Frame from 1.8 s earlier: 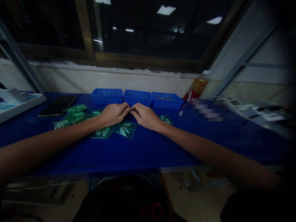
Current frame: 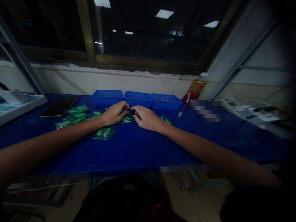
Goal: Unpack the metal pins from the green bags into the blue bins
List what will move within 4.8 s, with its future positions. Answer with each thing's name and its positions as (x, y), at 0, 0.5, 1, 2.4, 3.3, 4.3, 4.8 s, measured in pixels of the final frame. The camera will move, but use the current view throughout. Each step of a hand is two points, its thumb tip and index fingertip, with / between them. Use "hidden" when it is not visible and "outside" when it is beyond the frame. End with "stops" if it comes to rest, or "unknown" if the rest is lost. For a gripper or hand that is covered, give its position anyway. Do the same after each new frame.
green plastic bag of pins: (128, 118) (127, 115) (127, 113) (129, 109) (127, 111) (132, 106) (132, 105)
left hand: (127, 112)/(129, 110) (125, 108)/(128, 104) (124, 107)/(128, 103) (126, 105)/(128, 99) (127, 103)/(122, 109) (129, 108)/(127, 108) (129, 107)/(126, 108)
right hand: (135, 116)/(130, 111) (134, 112)/(132, 109) (131, 118)/(133, 120) (134, 109)/(134, 108) (135, 113)/(131, 108) (136, 111)/(136, 114) (136, 112)/(135, 96)

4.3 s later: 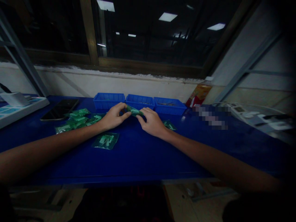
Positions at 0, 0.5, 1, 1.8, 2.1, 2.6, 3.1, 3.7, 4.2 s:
green plastic bag of pins: (134, 111) (134, 110) (135, 108) (131, 108) (131, 114) (136, 109) (134, 117) (132, 113) (135, 113)
left hand: (131, 113)/(129, 113) (130, 112)/(127, 113) (125, 105)/(129, 105) (128, 108)/(125, 111) (131, 113)/(131, 103) (126, 113)/(132, 108) (131, 117)/(133, 114) (127, 107)/(130, 109) (127, 116)/(133, 111)
right hand: (138, 116)/(138, 119) (138, 118)/(138, 101) (139, 110)/(142, 116) (136, 117)/(136, 104) (136, 120)/(130, 109) (142, 108)/(139, 109) (136, 115)/(134, 110) (138, 116)/(135, 115) (136, 113)/(134, 111)

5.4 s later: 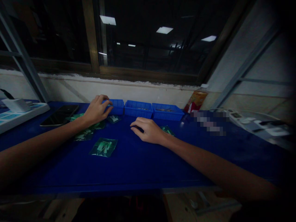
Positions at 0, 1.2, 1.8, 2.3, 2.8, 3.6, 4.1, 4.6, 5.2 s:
green plastic bag of pins: hidden (123, 119) (128, 124) (132, 117) (133, 118) (137, 116) (133, 123) (132, 122) (136, 122)
left hand: (113, 108)/(112, 105) (125, 116)/(126, 116) (127, 116)/(129, 117) (130, 118)/(130, 120) (129, 117)/(128, 123) (127, 119)/(129, 108) (129, 118)/(129, 118) (129, 121)/(130, 122) (130, 120)/(130, 118)
right hand: (133, 128)/(130, 127) (133, 127)/(131, 116) (135, 125)/(131, 122) (136, 120)/(137, 108) (139, 122)/(130, 116) (139, 114)/(138, 115) (140, 122)/(135, 107) (136, 122)/(133, 121) (136, 117)/(134, 119)

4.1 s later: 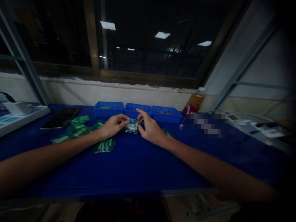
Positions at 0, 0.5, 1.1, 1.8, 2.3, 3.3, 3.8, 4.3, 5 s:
green plastic bag of pins: (132, 126) (132, 124) (135, 125) (133, 121) (131, 117) (135, 121) (131, 119) (132, 123) (128, 123)
left hand: (129, 121)/(129, 120) (128, 124)/(129, 124) (129, 122)/(130, 121) (123, 116)/(124, 113) (127, 117)/(126, 114) (126, 122)/(131, 117) (128, 119)/(127, 113) (129, 123)/(132, 120) (127, 117)/(126, 114)
right hand: (139, 124)/(135, 110) (136, 125)/(133, 123) (136, 120)/(134, 122) (137, 120)/(137, 117) (136, 124)/(135, 114) (139, 116)/(139, 115) (138, 129)/(134, 115) (138, 121)/(136, 120) (137, 126)/(135, 114)

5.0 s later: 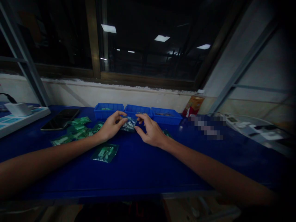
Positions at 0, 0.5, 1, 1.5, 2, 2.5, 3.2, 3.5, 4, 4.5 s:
green plastic bag of pins: (129, 125) (126, 128) (135, 119) (131, 117) (130, 122) (136, 124) (129, 122) (129, 128) (132, 128) (136, 125)
left hand: (127, 119)/(126, 116) (126, 117)/(128, 119) (127, 127)/(127, 118) (128, 120)/(127, 126) (125, 116)/(126, 128) (129, 126)/(131, 123) (126, 119)/(125, 113) (127, 121)/(126, 120) (130, 125)/(129, 125) (125, 132)/(134, 122)
right hand: (137, 127)/(135, 116) (134, 130)/(132, 129) (139, 118)/(139, 123) (132, 130)/(132, 126) (135, 127)/(130, 123) (140, 119)/(139, 117) (135, 131)/(132, 126) (135, 132)/(132, 116) (136, 126)/(133, 121) (139, 120)/(139, 118)

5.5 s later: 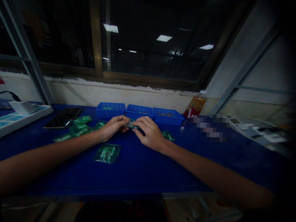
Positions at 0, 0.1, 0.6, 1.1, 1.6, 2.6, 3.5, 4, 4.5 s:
green plastic bag of pins: (131, 125) (130, 123) (133, 125) (135, 130) (126, 122) (136, 127) (131, 122) (134, 121) hidden
left hand: (131, 119)/(129, 124) (128, 115)/(130, 125) (126, 122)/(128, 113) (130, 128)/(132, 127) (122, 118)/(123, 113) (130, 128)/(136, 123) (130, 117)/(131, 124) (133, 122)/(132, 121) (112, 102)/(112, 101)
right hand: (134, 130)/(131, 127) (136, 127)/(133, 124) (139, 122)/(137, 119) (136, 129)/(134, 129) (135, 135)/(131, 119) (138, 120)/(138, 118) (136, 128)/(130, 124) (139, 123)/(134, 121) (135, 129)/(132, 125)

